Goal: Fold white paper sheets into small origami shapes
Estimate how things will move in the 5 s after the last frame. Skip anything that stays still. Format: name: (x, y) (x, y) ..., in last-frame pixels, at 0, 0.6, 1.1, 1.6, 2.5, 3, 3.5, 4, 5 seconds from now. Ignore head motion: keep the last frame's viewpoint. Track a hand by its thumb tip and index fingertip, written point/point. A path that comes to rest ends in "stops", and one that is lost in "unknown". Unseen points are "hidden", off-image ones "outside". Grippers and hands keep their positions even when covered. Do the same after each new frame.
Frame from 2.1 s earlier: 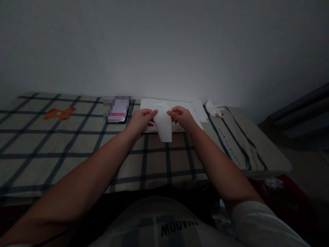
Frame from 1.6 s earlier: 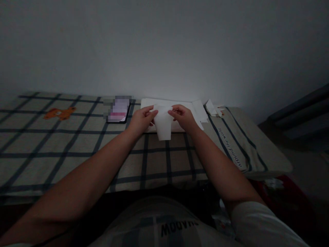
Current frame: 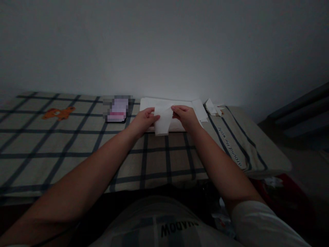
small folded white paper: (163, 119) (163, 120) (162, 121) (159, 116) (160, 106) (159, 106) (165, 106) (167, 109) (160, 117)
left hand: (162, 117)/(162, 112) (162, 116)/(154, 117) (161, 116)/(156, 119) (155, 109)/(156, 111) (146, 102)/(147, 108) (146, 103)/(147, 107) (153, 106)/(152, 104) (153, 109)/(154, 105) (162, 114)/(160, 111)
right hand: (171, 107)/(171, 109) (170, 108)/(169, 110) (170, 108)/(169, 110) (167, 111)/(168, 113) (180, 100)/(180, 106) (176, 102)/(176, 106) (178, 106)/(179, 106) (181, 106)/(182, 103) (176, 102)/(172, 109)

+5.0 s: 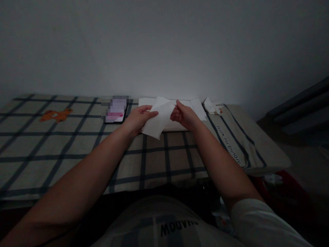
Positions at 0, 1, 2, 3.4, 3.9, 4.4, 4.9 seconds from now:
small folded white paper: (158, 117) (162, 127) (162, 126) (161, 120) (159, 117) (160, 115) (161, 113)
left hand: (160, 114)/(158, 111) (159, 113)/(151, 116) (158, 111)/(153, 115) (156, 111)/(153, 115) (152, 107)/(150, 113) (155, 111)/(152, 118) (157, 111)/(154, 118)
right hand: (174, 101)/(170, 108) (166, 113)/(169, 119) (166, 113)/(167, 118) (167, 109)/(166, 112) (165, 114)/(164, 117) (166, 113)/(166, 117) (167, 111)/(167, 115)

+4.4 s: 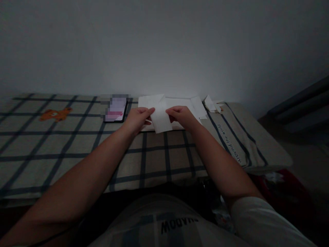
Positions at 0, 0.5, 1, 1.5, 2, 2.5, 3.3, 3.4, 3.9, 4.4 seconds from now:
small folded white paper: (160, 114) (161, 112) (161, 111) (157, 109) (160, 105) (160, 103) (158, 104) (158, 103) (161, 102) (159, 104)
left hand: (155, 109)/(152, 116) (157, 110)/(154, 116) (158, 111)/(154, 117) (155, 110)/(151, 116) (156, 110)/(153, 114) (157, 109)/(154, 115) (159, 113)/(155, 116) (159, 113)/(153, 117) (160, 115)/(157, 120) (158, 112)/(155, 118)

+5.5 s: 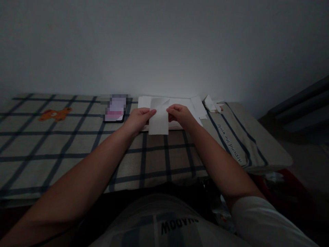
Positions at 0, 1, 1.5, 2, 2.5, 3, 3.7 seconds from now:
small folded white paper: (159, 116) (160, 125) (161, 125) (162, 124) (161, 123) (160, 136) (161, 137)
left hand: (158, 112)/(156, 116) (157, 110)/(156, 112) (154, 109)/(152, 111) (159, 111)/(154, 115) (158, 112)/(155, 115) (161, 121)/(158, 124) (159, 123)/(156, 128)
right hand: (166, 109)/(167, 112) (165, 110)/(167, 113) (164, 111)/(167, 114) (166, 109)/(169, 112) (167, 109)/(169, 111) (160, 118)/(160, 117) (162, 120)/(162, 121)

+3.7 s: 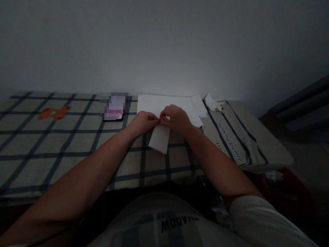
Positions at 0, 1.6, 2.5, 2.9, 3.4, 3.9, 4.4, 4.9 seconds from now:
small folded white paper: (160, 136) (160, 114) (162, 119) (162, 120) (163, 123) (164, 125) stops
right hand: (162, 119)/(162, 119) (169, 109)/(169, 110) (165, 111)/(165, 112) (165, 110)/(166, 112) (167, 109)/(167, 109) stops

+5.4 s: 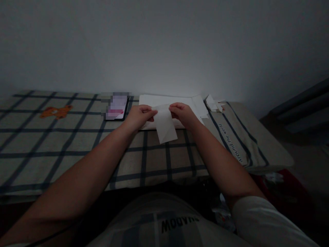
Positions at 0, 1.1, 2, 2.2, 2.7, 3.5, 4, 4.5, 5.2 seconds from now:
small folded white paper: (164, 124) (167, 130) (158, 116) (156, 114) (161, 110) (159, 126) (154, 110) (155, 108) (136, 95)
large white sheet with punched edge: (171, 112) (171, 112) (171, 112) (171, 112) (171, 112) (172, 123) (172, 122) (168, 117) (166, 108)
left hand: (159, 112)/(154, 115) (163, 117)/(160, 119) (150, 105)/(148, 106) (146, 102)/(144, 103) (148, 109)/(147, 109) (161, 116)/(159, 122) (151, 104)/(150, 108) (152, 105)/(149, 108) (132, 89)/(131, 98)
right hand: (168, 109)/(169, 109) (162, 117)/(163, 119) (169, 116)/(168, 117) (171, 115)/(170, 116) (175, 106)/(175, 108) (169, 108)/(168, 109) (169, 115)/(167, 116) (163, 128)/(159, 115) (169, 120)/(161, 118)

